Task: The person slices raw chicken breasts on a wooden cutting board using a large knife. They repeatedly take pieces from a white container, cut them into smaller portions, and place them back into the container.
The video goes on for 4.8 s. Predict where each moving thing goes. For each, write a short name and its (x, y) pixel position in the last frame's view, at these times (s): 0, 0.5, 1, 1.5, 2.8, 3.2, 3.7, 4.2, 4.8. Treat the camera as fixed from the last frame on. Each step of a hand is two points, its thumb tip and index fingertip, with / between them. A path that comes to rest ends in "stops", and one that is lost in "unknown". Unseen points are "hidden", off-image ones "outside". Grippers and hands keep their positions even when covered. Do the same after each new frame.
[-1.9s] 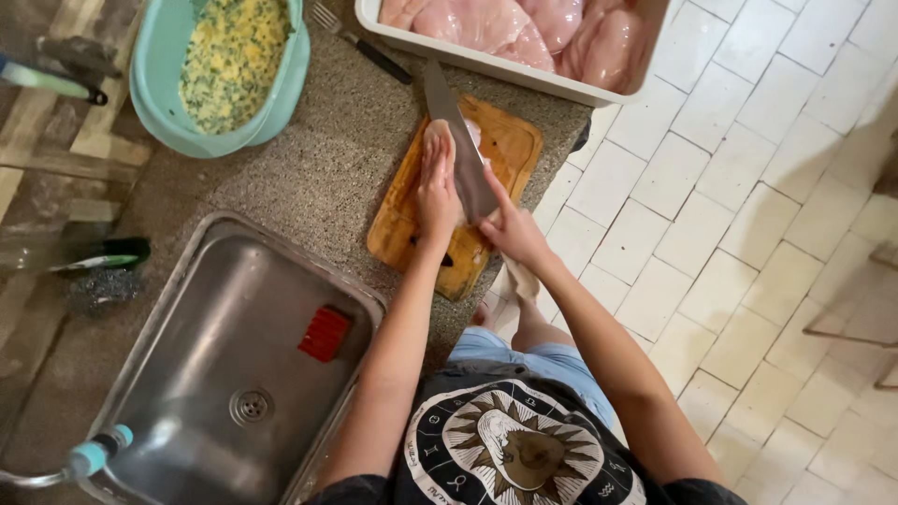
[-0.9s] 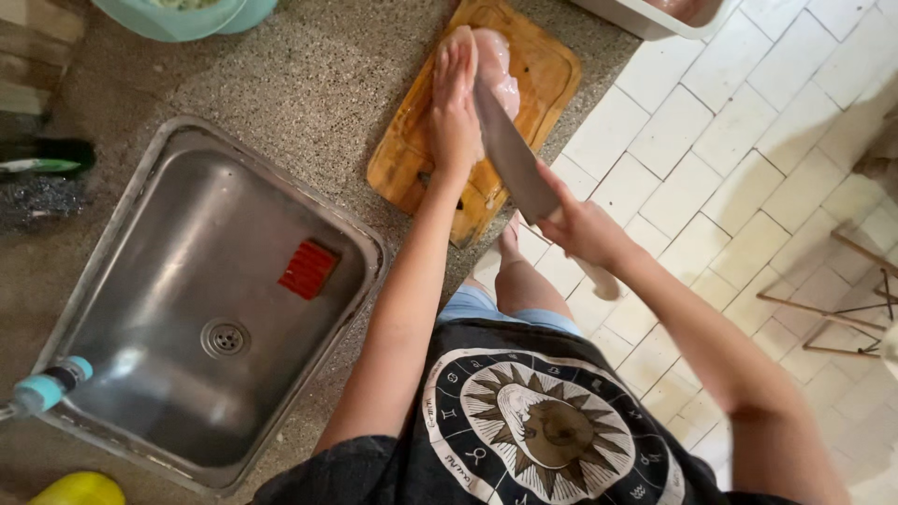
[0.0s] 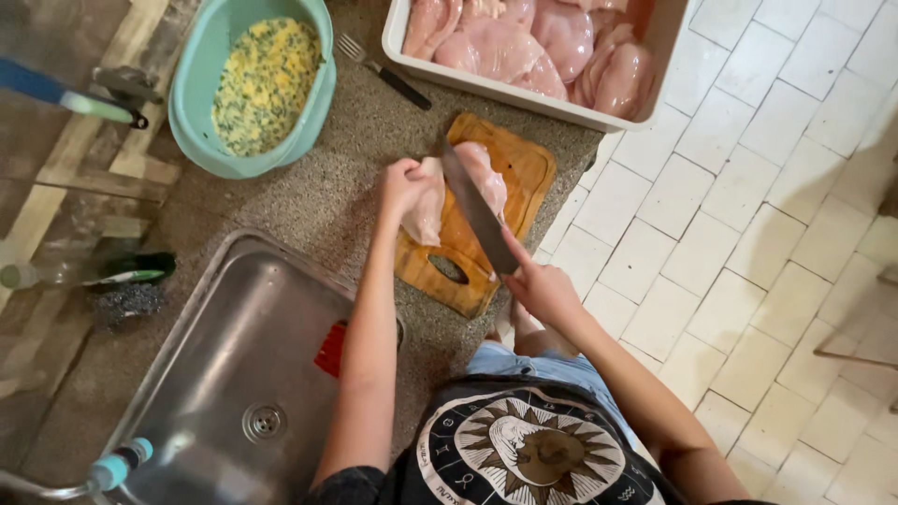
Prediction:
large knife with white handle: (494, 241) (465, 191) (633, 241) (668, 259) (552, 248) (545, 238) (532, 200) (504, 173) (518, 215)
thin raw chicken slice: (424, 202) (431, 206) (599, 52) (622, 72) stops
small raw chicken breast piece: (483, 175) (483, 175) (483, 175) (483, 175) (483, 175) (498, 204) (499, 208) (496, 213) (491, 201)
left hand: (441, 183)/(425, 168) (441, 198)/(431, 180) (618, 27)/outside (497, 136)/(486, 128) (501, 279)/(474, 236) (500, 198)/(499, 165) (499, 196)/(498, 166) (498, 199)/(493, 168) (499, 200)/(490, 171)
right hand: (503, 281)/(499, 232) (475, 229)/(470, 178) (617, 292)/(653, 257) (655, 303)/(703, 266) (560, 286)/(564, 237) (556, 274)/(560, 226) (541, 238)/(542, 187) (514, 209)/(509, 161) (528, 259)/(531, 209)

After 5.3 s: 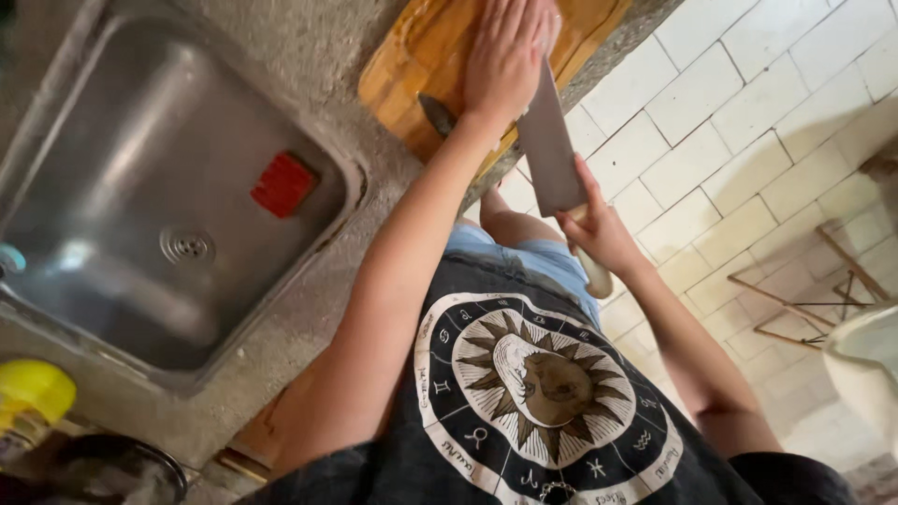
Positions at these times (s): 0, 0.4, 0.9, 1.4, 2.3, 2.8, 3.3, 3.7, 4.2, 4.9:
large knife with white handle: (556, 171) (610, 232) (611, 264) (583, 206) (526, 103) (534, 147) (564, 210) (650, 235) (688, 231) (847, 60)
small raw chicken breast piece: (539, 39) (543, 41) (552, 72) (577, 67) (585, 130) (611, 48) (611, 48) (611, 48) (611, 48) (551, 17)
small thin raw chicken slice: hidden hidden hidden hidden (504, 56) (485, 26) (410, 25) outside outside hidden
left hand: (544, 29)/outside (554, 16)/outside (519, 57)/outside (513, 58)/outside (506, 52)/(517, 48) (477, 8)/outside (412, 2)/outside outside outside (520, 26)/outside
right hand: (560, 219)/(581, 157) (628, 273)/(622, 203) (626, 310)/(631, 248) (578, 250)/(617, 195) (516, 130)/(556, 71) (529, 209)/(555, 148) (561, 266)/(584, 210) (632, 286)/(673, 230) (672, 279)/(715, 231) (805, 146)/(883, 61)

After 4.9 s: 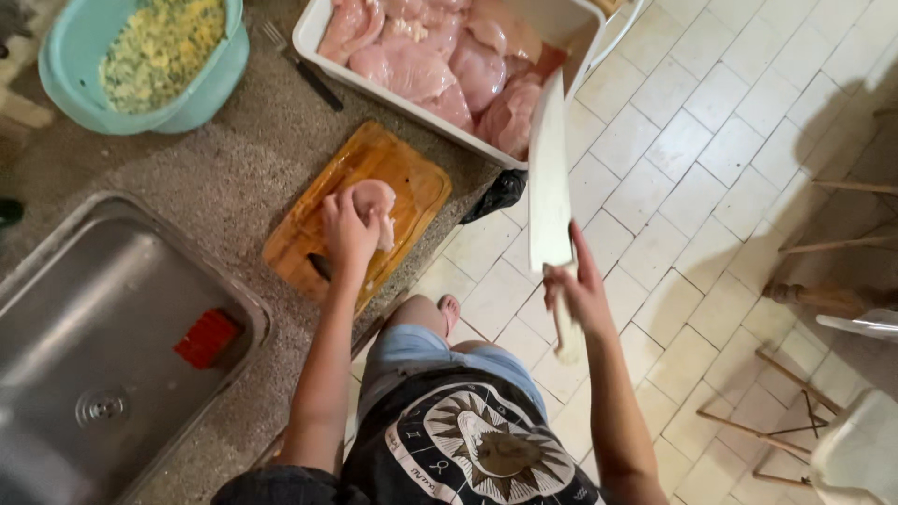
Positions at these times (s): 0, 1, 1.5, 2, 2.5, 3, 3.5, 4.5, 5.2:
large knife with white handle: (551, 217) (549, 312) (580, 317) (579, 315) (585, 321) (584, 325) (535, 334) (459, 362) (407, 313)
small raw chicken breast piece: (373, 208) (420, 205) (546, 93) (522, 118) stops
large raw chicken breast: (410, 76) (410, 76) (410, 76) (410, 76) (402, 78) (405, 71) (381, 66) (361, 204) (364, 209)
left hand: (375, 215)/(353, 190) (439, 209)/(428, 187) (552, 99)/(568, 83) (432, 98)/(434, 69) (417, 93)/(422, 45) (394, 38)/(393, 34) (373, 53)/(372, 53) (337, 229)/(326, 208) (348, 209)/(344, 184)
right hand: (549, 270)/(576, 216) (554, 344)/(569, 302) (573, 352)/(602, 318) (570, 358)/(599, 324) (572, 358)/(605, 330) (568, 359)/(603, 333) (518, 372)/(557, 344) (447, 400)/(483, 360) (403, 347)/(422, 297)

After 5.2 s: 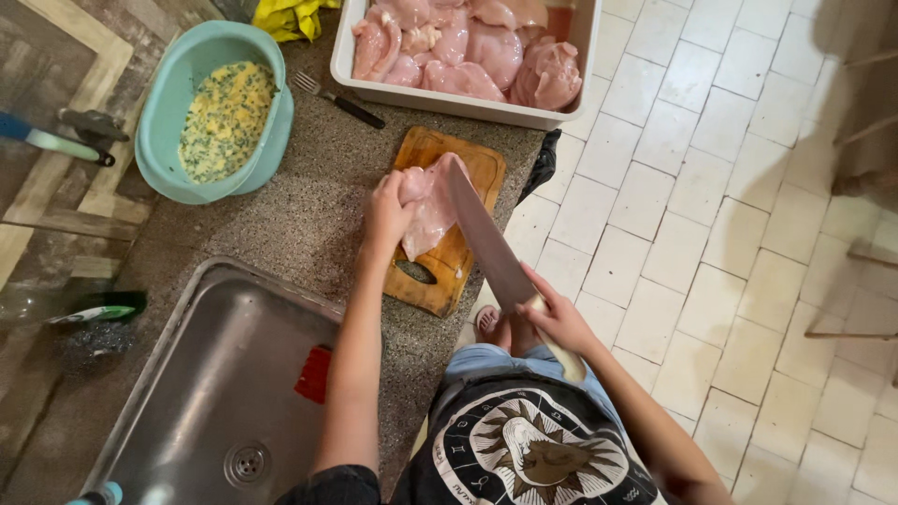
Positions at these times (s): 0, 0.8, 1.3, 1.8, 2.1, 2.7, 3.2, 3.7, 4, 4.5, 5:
large knife with white handle: (508, 278) (456, 253) (456, 271) (449, 273) (430, 237) (563, 290) (577, 287) (574, 283) (585, 280) (584, 272) (536, 261)
large raw chicken breast: (428, 205) (424, 208) (412, 217) (409, 240) (393, 231) (393, 231) (393, 231) (393, 231) (393, 231) (393, 231) (387, 225)
raw chicken tenderloin strip: hidden (409, 190) (401, 195) (411, 185) (431, 149) (530, 36) (538, 63) (550, 45) (554, 29) (557, 20) (557, 20)
left hand: (416, 208)/(406, 185) (403, 205)/(399, 189) (395, 215)/(396, 193) (409, 202)/(406, 181) (427, 155)/(425, 146) (544, 57)/(537, 37) (550, 85)/(552, 58) (572, 46)/(573, 63) (565, 33)/(566, 22) (506, 58)/(506, 49) (395, 240)/(359, 226)
right hand: (514, 309)/(517, 259) (465, 280)/(454, 229) (469, 290)/(451, 244) (466, 291)/(453, 247) (455, 275)/(442, 220) (567, 322)/(578, 272) (580, 315)/(593, 272) (579, 307)/(590, 266) (588, 303)/(601, 266) (588, 297)/(600, 258) (551, 297)/(555, 250)

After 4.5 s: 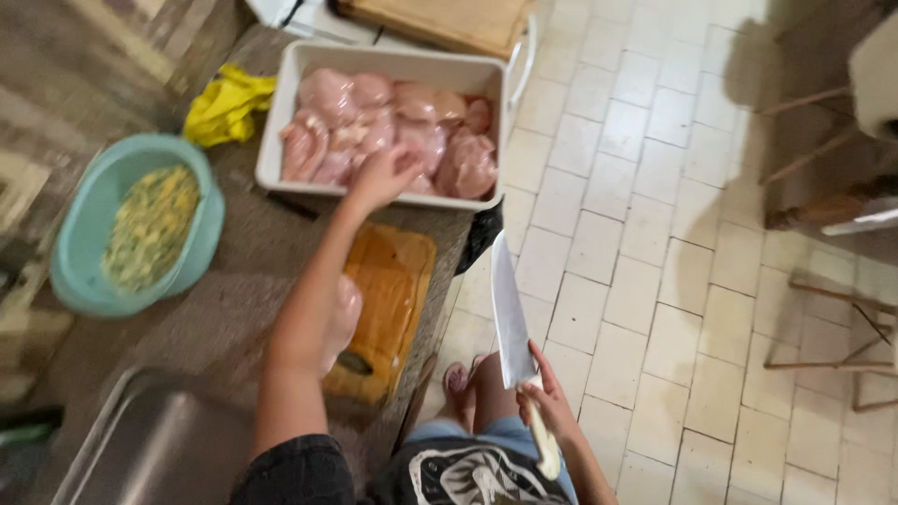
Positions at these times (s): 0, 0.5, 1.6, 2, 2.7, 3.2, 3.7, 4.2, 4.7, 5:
large knife with white handle: (516, 358) (468, 351) (466, 378) (438, 334) (410, 270) (395, 285) (386, 279) (390, 284) (364, 266) (386, 285)
large raw chicken breast: (342, 317) (321, 322) (377, 297) (373, 301) (378, 293) (372, 299) (356, 284) (358, 287) (357, 286) (369, 288)
left hand: (421, 162)/(422, 152) (329, 337)/(293, 324) (387, 364)/(379, 330) (386, 307)/(375, 283) (387, 297)/(371, 273) (383, 301)/(374, 277) (380, 303)/(365, 276) (370, 285)/(356, 260) (377, 291)/(353, 266) (384, 292)/(364, 270)
right hand: (521, 385)/(532, 341) (484, 388)/(486, 338) (474, 413)/(478, 359) (454, 364)/(450, 316) (431, 289)/(413, 254) (418, 316)/(404, 274) (408, 309)/(393, 267) (414, 316)/(400, 272) (385, 293)/(368, 251) (393, 306)/(380, 264)

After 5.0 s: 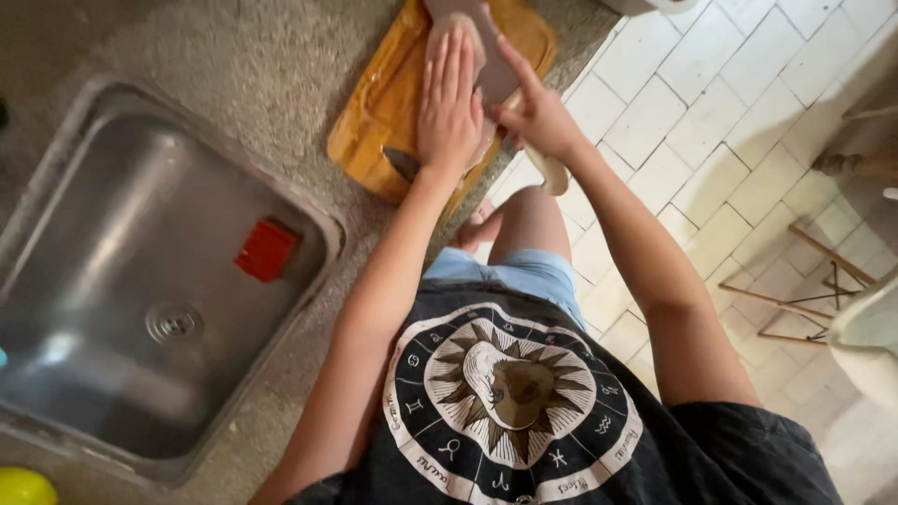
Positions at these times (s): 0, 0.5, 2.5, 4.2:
large knife with white handle: (497, 77) (512, 92) (507, 144) (574, 227)
large raw chicken breast: (460, 73) (477, 95) (464, 127) (478, 105)
left hand: (479, 87)/(468, 42) (487, 87)/(478, 44) (465, 121)/(463, 94) (444, 81)/(434, 89)
right hand: (494, 111)/(501, 41) (518, 124)/(519, 53) (515, 177)/(520, 116) (609, 252)/(575, 198)

